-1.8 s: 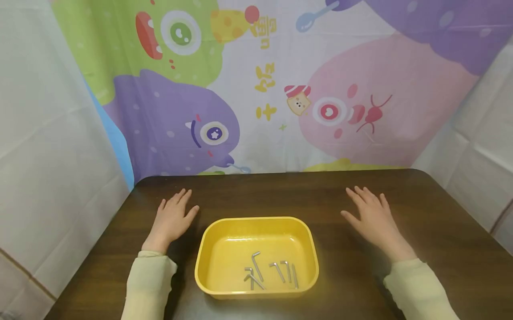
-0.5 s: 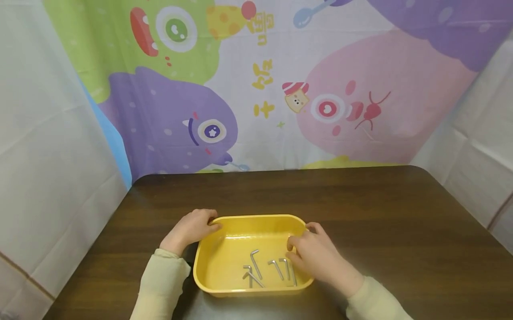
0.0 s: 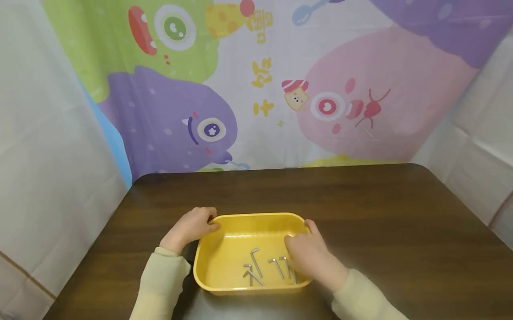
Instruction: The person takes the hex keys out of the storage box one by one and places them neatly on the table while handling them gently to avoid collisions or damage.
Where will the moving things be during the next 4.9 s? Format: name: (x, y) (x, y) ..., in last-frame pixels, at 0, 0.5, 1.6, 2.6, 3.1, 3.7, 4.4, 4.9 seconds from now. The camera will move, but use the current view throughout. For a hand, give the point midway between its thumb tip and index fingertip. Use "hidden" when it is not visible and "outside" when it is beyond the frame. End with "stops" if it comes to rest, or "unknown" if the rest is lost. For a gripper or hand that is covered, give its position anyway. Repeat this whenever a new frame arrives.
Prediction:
small silver hex key: (286, 265) hidden hidden hidden (302, 227) (326, 224) (328, 241) (328, 244)
right hand: (286, 250) (278, 252) (285, 253) (283, 240) (294, 223) (317, 213) (317, 228) (318, 232)

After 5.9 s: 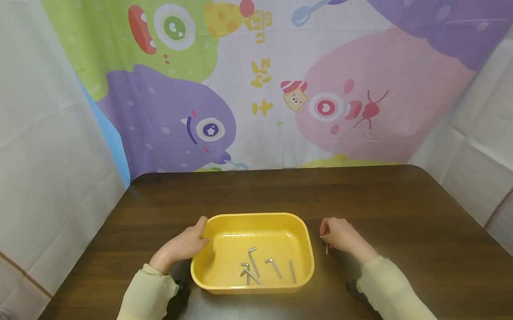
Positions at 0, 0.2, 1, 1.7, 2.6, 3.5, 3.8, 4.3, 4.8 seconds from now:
right hand: (318, 233) (317, 233) (317, 229) (305, 225) (290, 237) (292, 251) (293, 258) (288, 266) (285, 268)

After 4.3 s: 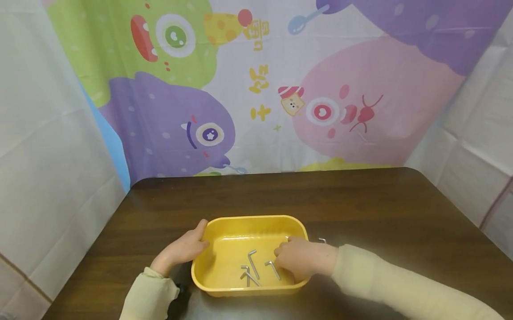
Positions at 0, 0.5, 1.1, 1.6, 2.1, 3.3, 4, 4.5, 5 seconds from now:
silver hex key: hidden hidden (282, 272) (281, 263) (282, 250) (300, 223) (317, 223) (325, 224) (331, 231)
right hand: (287, 267) (284, 270) (285, 263) (283, 256) (284, 246) (295, 220) (312, 212) (318, 212) (321, 218)

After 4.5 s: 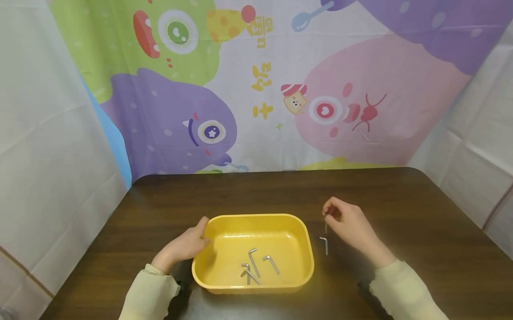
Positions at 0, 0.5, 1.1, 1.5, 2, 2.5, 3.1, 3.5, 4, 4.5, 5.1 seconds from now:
silver hex key: (326, 223) (332, 230) (335, 235) (337, 239) (338, 242) (339, 245) stops
right hand: (320, 212) (322, 218) (326, 222) (327, 226) (328, 229) (329, 233) (329, 232) (329, 232) (329, 233) (328, 233) (318, 225)

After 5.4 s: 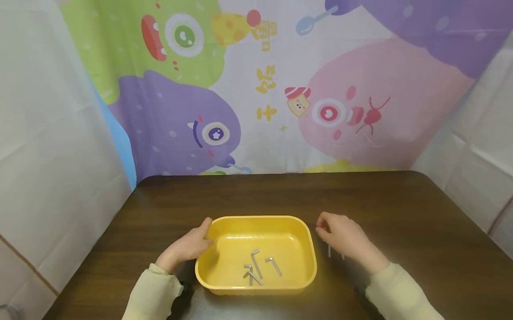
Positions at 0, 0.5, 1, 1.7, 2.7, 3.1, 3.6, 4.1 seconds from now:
right hand: (312, 226) (292, 228) (272, 245) (264, 253) (268, 257) stops

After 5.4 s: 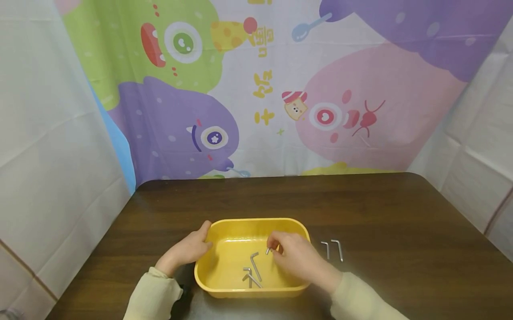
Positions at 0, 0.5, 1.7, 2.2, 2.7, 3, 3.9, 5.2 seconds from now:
silver hex key: (272, 251) (275, 244) (292, 226) (300, 223) (310, 224) (316, 225) (328, 222) (342, 228)
right hand: (269, 246) (273, 241) (287, 224) (294, 220) (302, 218) (307, 217) (320, 214) (332, 220)

